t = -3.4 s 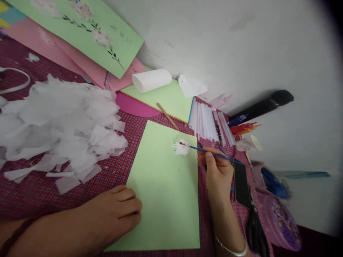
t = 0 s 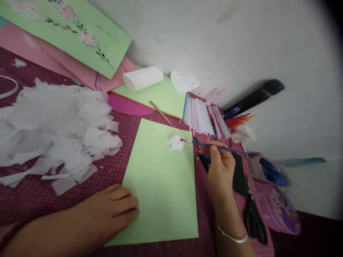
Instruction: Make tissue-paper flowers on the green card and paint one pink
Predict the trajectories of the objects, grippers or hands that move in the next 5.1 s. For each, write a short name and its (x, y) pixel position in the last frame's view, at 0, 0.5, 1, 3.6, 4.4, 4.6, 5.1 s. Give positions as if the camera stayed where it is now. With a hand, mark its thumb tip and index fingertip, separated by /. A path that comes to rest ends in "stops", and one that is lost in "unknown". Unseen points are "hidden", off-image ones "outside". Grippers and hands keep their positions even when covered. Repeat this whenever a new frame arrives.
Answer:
thin blue paintbrush: (214, 146) (260, 154) hidden (243, 154) (208, 148) stops
right hand: (210, 145)/(204, 144) (257, 150)/(251, 151) unknown

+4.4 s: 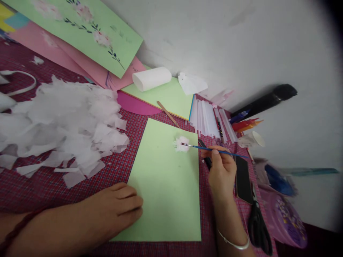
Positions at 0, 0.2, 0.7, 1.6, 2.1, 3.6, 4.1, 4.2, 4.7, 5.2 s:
thin blue paintbrush: (215, 151) (215, 149) (216, 151) (200, 154) (211, 155) (275, 167) (252, 162) (252, 161) (221, 154) (217, 153)
right hand: (214, 150)/(210, 149) (212, 148)/(209, 147) (214, 150)/(209, 149) (195, 156)/(192, 152) (206, 155)/(201, 155) (270, 162)/(263, 162) (255, 160)/(252, 161) (256, 159)/(253, 161) (220, 153)/(214, 153) (216, 152)/(211, 152)

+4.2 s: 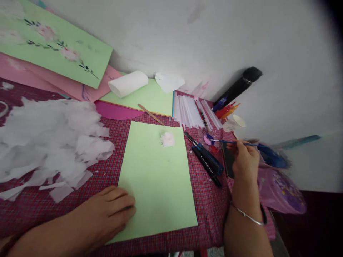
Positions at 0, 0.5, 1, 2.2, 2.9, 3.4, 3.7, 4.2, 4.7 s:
thin blue paintbrush: (234, 143) (201, 141) (198, 141) (237, 143) (206, 142) (206, 140) (198, 139) (196, 140) (187, 140)
right hand: (237, 140)/(235, 142) (200, 141)/(195, 142) (196, 141)/(193, 141) (238, 141)/(235, 142) (207, 140)/(204, 141) (202, 139)/(198, 139) (194, 140)/(190, 138) (192, 140)/(187, 139) (185, 141)/(180, 139)

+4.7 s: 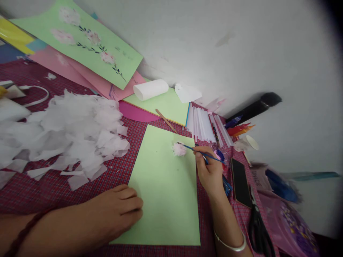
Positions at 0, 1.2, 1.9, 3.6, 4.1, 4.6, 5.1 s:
thin blue paintbrush: (201, 153) (251, 160) (204, 144) (252, 161) (217, 147) (209, 147) (207, 146)
right hand: (199, 153)/(194, 150) (247, 158)/(241, 158) (201, 144)/(196, 146) (250, 158)/(247, 159) (218, 145)/(214, 146) (210, 145)/(206, 146) (205, 145)/(201, 144)

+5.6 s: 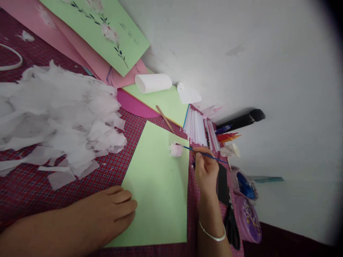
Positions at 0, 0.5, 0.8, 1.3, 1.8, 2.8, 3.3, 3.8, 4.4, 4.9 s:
thin blue paintbrush: (202, 153) (209, 154) (210, 154) (208, 153) (209, 153) (202, 152) (236, 165) (234, 163) (212, 157) (207, 155)
right hand: (200, 153)/(195, 151) (209, 153)/(203, 153) (210, 153)/(204, 153) (209, 151)/(203, 152) (210, 150)/(205, 152) (206, 150)/(202, 152) (236, 163)/(232, 163) (235, 159)/(231, 161) (209, 153)/(202, 154) (207, 153)/(200, 153)

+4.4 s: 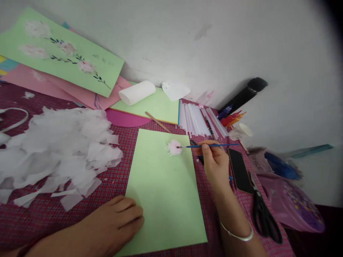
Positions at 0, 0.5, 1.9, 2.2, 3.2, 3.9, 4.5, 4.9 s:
thin blue paintbrush: (208, 146) (203, 145) (205, 148) (201, 149) (246, 170) (247, 208) (257, 152) (238, 150)
left hand: (132, 234)/(143, 225) (133, 234)/(144, 224) (131, 229)/(145, 225) (131, 232)/(144, 227) (129, 234)/(142, 231) (153, 242)/(165, 230) unknown
right hand: (203, 143)/(198, 146) (201, 143)/(196, 145) (199, 147)/(194, 148) (193, 149)/(189, 150) (250, 172)/(241, 166) (244, 211)/(237, 203) (261, 152)/(249, 151) (244, 150)/(237, 151)

